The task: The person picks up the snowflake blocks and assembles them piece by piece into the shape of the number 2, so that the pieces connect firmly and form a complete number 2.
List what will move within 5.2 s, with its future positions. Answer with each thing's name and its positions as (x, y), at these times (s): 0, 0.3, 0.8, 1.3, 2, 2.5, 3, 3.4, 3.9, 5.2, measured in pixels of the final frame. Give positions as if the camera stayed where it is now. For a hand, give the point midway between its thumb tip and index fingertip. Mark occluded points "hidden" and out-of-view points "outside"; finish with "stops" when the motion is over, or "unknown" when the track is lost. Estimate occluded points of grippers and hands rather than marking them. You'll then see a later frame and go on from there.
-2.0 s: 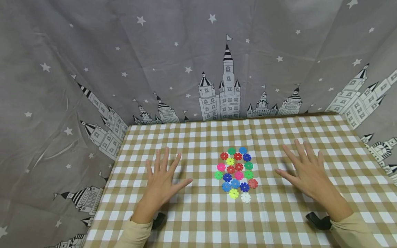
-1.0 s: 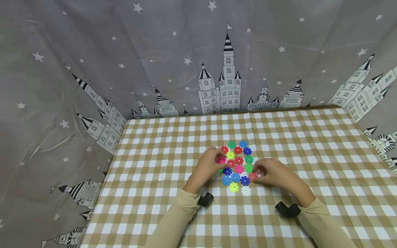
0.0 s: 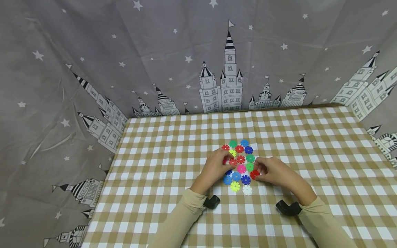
red snowflake block: (255, 175) (255, 175) (255, 173) (254, 173) (255, 173) (248, 165) (237, 154) (236, 155) (236, 157) (236, 159)
red snowflake block: (233, 163) (233, 163) (234, 163) (234, 164) (232, 165) (227, 162) (225, 154) (228, 157) stops
left hand: (227, 162) (227, 163) (229, 162) (228, 164) (226, 162) (223, 162) (220, 153) (223, 153) stops
right hand: (246, 174) (247, 174) (247, 173) (247, 173) (247, 172) (242, 166) (233, 154) (233, 157) (231, 159) (231, 160)

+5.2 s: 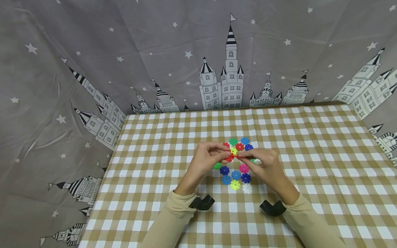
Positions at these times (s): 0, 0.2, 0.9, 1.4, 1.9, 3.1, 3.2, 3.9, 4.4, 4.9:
red snowflake block: (236, 157) (236, 157) (236, 153) (234, 149) stops
red snowflake block: (230, 158) (230, 158) (230, 154) (227, 148) (227, 149) (223, 146) (223, 146) (224, 147) stops
red snowflake block: (243, 158) (243, 158) (243, 158) (243, 158) (243, 157) (243, 146) stops
left hand: (223, 152) (223, 154) (222, 151) (219, 147) (219, 148) (216, 144) (215, 144) (216, 145) (216, 146) (218, 148)
right hand: (231, 158) (231, 159) (231, 155) (234, 155) (233, 157) (236, 143) (236, 143) stops

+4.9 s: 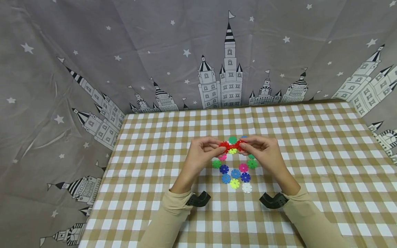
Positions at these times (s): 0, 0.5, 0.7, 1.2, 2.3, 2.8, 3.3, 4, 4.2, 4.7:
red snowflake block: (233, 147) (231, 150) (229, 156) (226, 159) (222, 157) stops
red snowflake block: (225, 147) (225, 152) (224, 160) (221, 165) (218, 163) (217, 163) (217, 161) (219, 163) (216, 162) (215, 164)
red snowflake block: (240, 145) (238, 147) (235, 152) (231, 153) (228, 151) (227, 150) (226, 149) (227, 151) stops
green snowflake block: (252, 163) (252, 163) (252, 163) (252, 163) (253, 165) (245, 152) (236, 152) stops
right hand: (233, 144) (230, 144) (227, 148) (227, 148) (245, 165) (239, 154) (229, 156) stops

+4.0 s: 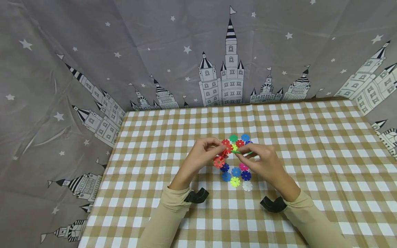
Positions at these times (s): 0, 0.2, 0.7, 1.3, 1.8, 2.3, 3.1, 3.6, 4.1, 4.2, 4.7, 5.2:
red snowflake block: (223, 155) (221, 155) (222, 156) (220, 155) (220, 157) (221, 158) (215, 155) stops
red snowflake block: (219, 161) (216, 160) (216, 162) (214, 160) (214, 161) (215, 162) (211, 159) stops
green snowflake block: (236, 152) (236, 152) (237, 151) (236, 153) (235, 154) (235, 153) (229, 146) stops
white snowflake block: (247, 185) (247, 185) (247, 185) (247, 185) (247, 185) (247, 185) (247, 185) (247, 185) (244, 172) (245, 163) (242, 146) (241, 146)
right hand: (230, 154) (230, 154) (230, 154) (229, 154) (228, 155) (228, 155) (233, 171) (239, 187) (236, 171) (237, 161) (236, 143) (234, 144)

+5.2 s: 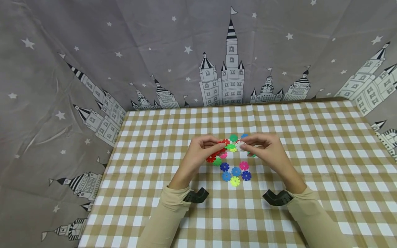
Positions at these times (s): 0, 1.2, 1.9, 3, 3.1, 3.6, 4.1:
red snowflake block: (216, 154) (214, 154) (216, 169) (212, 170) stops
red snowflake block: (212, 158) (210, 158) (214, 176) (210, 177) stops
red snowflake block: (221, 151) (220, 151) (219, 162) (215, 163) stops
green snowflake block: (230, 147) (229, 148) (227, 159) (222, 158) stops
white snowflake block: (241, 146) (237, 147) (234, 155) (229, 155) stops
left hand: (217, 144) (216, 146) (221, 153) (220, 153) stops
right hand: (234, 144) (230, 146) (226, 151) (245, 150) (245, 151) (246, 153) (243, 154)

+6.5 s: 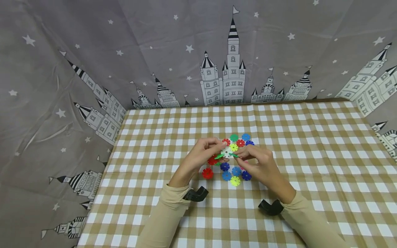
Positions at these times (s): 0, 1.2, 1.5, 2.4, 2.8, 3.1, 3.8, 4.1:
pink snowflake block: (244, 165) (244, 165) (245, 166) (241, 156) stops

